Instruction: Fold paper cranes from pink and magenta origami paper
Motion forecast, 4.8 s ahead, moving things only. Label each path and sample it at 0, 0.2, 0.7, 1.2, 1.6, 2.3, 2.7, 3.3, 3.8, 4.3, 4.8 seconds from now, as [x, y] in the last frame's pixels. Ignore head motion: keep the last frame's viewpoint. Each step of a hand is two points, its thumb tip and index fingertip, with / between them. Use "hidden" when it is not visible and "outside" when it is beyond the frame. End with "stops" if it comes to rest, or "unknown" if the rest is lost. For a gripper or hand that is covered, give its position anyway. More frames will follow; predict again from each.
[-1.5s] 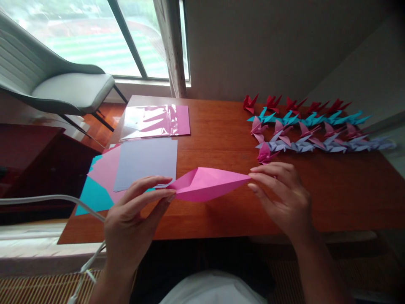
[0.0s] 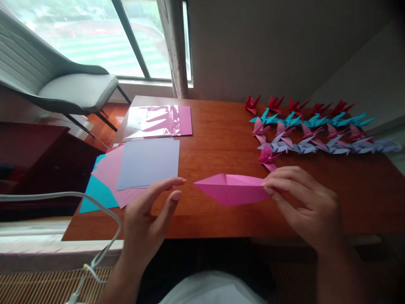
magenta origami paper being folded: [229, 189] [217, 189] [208, 193] [211, 186] [213, 184] [214, 185] [216, 185] [218, 186] [215, 177] [211, 175] [202, 185]
left hand: [179, 192]/[182, 182] [201, 198]/[204, 193] [194, 192]/[198, 189] [190, 189]/[196, 192] [190, 186]/[191, 178] [192, 184]/[195, 181] [182, 183]/[188, 174] [181, 184]/[185, 175] [185, 187]/[187, 178] [190, 190]/[189, 178] [185, 185]/[181, 170]
right hand: [268, 187]/[265, 189] [256, 190]/[251, 192] [256, 186]/[253, 185] [246, 181]/[243, 189] [244, 180]/[241, 185] [243, 180]/[239, 180] [246, 179]/[243, 177] [254, 178]/[249, 172] [221, 178]/[246, 153] [217, 174]/[242, 149] [237, 183]/[235, 161]

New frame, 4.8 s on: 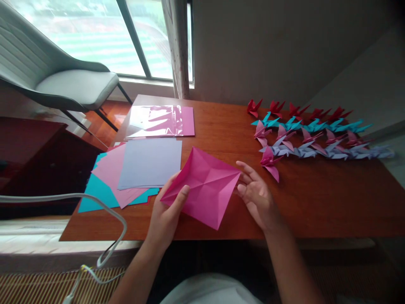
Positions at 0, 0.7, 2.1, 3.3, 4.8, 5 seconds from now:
magenta origami paper being folded: [205, 186] [219, 188] [220, 192] [225, 198] [219, 191] [219, 192]
left hand: [188, 186]/[183, 170] [198, 179]/[198, 168] [207, 183]/[207, 177] [211, 239]/[210, 182] [213, 207]/[209, 175] [214, 207]/[213, 177]
right hand: [241, 185]/[238, 163] [243, 217]/[240, 169] [235, 208]/[235, 174] [245, 201]/[240, 176] [229, 202]/[228, 178] [228, 202]/[226, 180]

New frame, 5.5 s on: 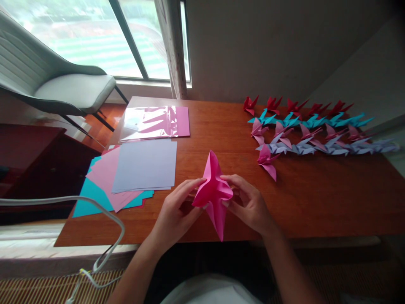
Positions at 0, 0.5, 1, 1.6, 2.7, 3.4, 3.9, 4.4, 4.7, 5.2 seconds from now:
magenta origami paper being folded: [213, 193] [213, 194] [215, 202] [216, 202] [214, 196] [208, 196] [206, 192] [210, 194] [207, 190] [203, 193]
left hand: [205, 203]/[208, 182] [203, 202]/[206, 187] [206, 204]/[204, 186] [211, 205]/[212, 204] [213, 209]/[210, 182] [199, 196]/[204, 180] [198, 190]/[202, 181] [206, 197]/[206, 183] [197, 195]/[202, 177] [197, 209]/[200, 174]
right hand: [222, 202]/[219, 180] [221, 201]/[218, 183] [220, 201]/[221, 187] [222, 199]/[224, 199] [225, 195]/[221, 189] [223, 186]/[223, 183] [222, 181]/[221, 181] [225, 180]/[224, 181] [227, 178]/[226, 179] [229, 178]/[230, 178]

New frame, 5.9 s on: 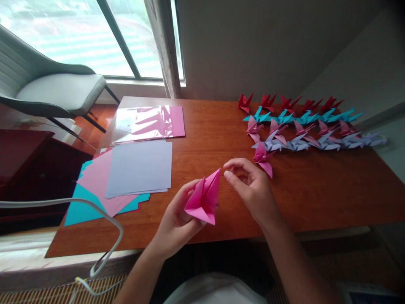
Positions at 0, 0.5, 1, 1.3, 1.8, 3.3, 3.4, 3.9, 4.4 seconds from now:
magenta origami paper being folded: [204, 200] [212, 205] [212, 205] [213, 206] [209, 204] stops
left hand: [209, 217]/[204, 182] [213, 221]/[209, 186] [213, 220]/[211, 186] [213, 219]/[210, 185] [212, 220]/[208, 186] [213, 219]/[209, 187] [212, 220]/[211, 189] [205, 220]/[209, 188] [200, 212]/[212, 193]
right hand: [225, 173]/[225, 171] [222, 177]/[222, 177] [222, 176]/[221, 176] [222, 176]/[221, 176] [223, 179]/[219, 178] [218, 181]/[220, 181] [220, 184]/[221, 183] [227, 186]/[229, 184] [234, 197]/[236, 197]

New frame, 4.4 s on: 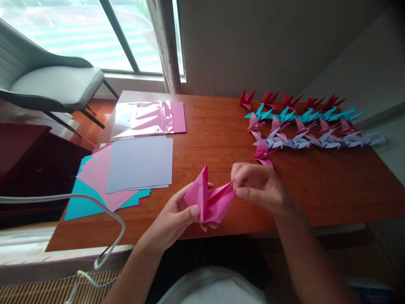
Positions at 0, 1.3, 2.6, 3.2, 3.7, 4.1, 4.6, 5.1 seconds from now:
magenta origami paper being folded: [208, 199] [210, 191] [213, 192] [218, 201] [217, 195] [215, 197] [211, 201] [212, 201]
left hand: [202, 208]/[213, 189] [214, 208]/[209, 182] [210, 208]/[207, 187] [209, 212]/[208, 186] [208, 208]/[210, 190] [211, 205]/[217, 194] [214, 205]/[219, 198] [214, 205]/[219, 202]
right hand: [236, 193]/[238, 193] [222, 176]/[221, 180] [219, 200]/[216, 195] [221, 200]/[218, 197] [224, 198]/[223, 194] [223, 197]/[217, 194] [212, 199]/[214, 202] [214, 199]/[215, 203]

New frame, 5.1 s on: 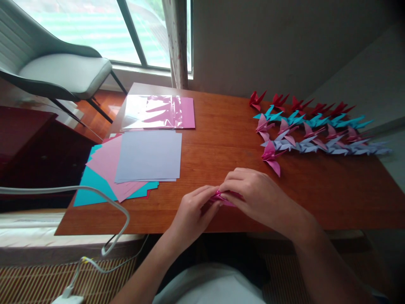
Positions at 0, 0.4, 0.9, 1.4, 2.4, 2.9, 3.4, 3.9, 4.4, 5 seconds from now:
magenta origami paper being folded: [220, 197] [223, 196] [230, 194] [221, 180] [227, 189] [229, 188] [227, 193] [224, 188] [223, 188] [224, 193]
left hand: [221, 201]/[226, 198] [221, 201]/[227, 194] [220, 199]/[225, 193] [213, 194]/[215, 182] [213, 202]/[220, 187] [217, 202]/[221, 191] [218, 202]/[219, 200] [214, 201]/[221, 195] [220, 197]/[216, 192] [220, 202]/[221, 197]
right hand: [222, 196]/[223, 199] [226, 194]/[228, 198] [234, 191]/[234, 195] [247, 191]/[242, 186] [231, 207]/[220, 206] [234, 207]/[225, 201] [234, 214]/[229, 169] [222, 200]/[221, 175] [223, 200]/[221, 178] [225, 202]/[223, 196]

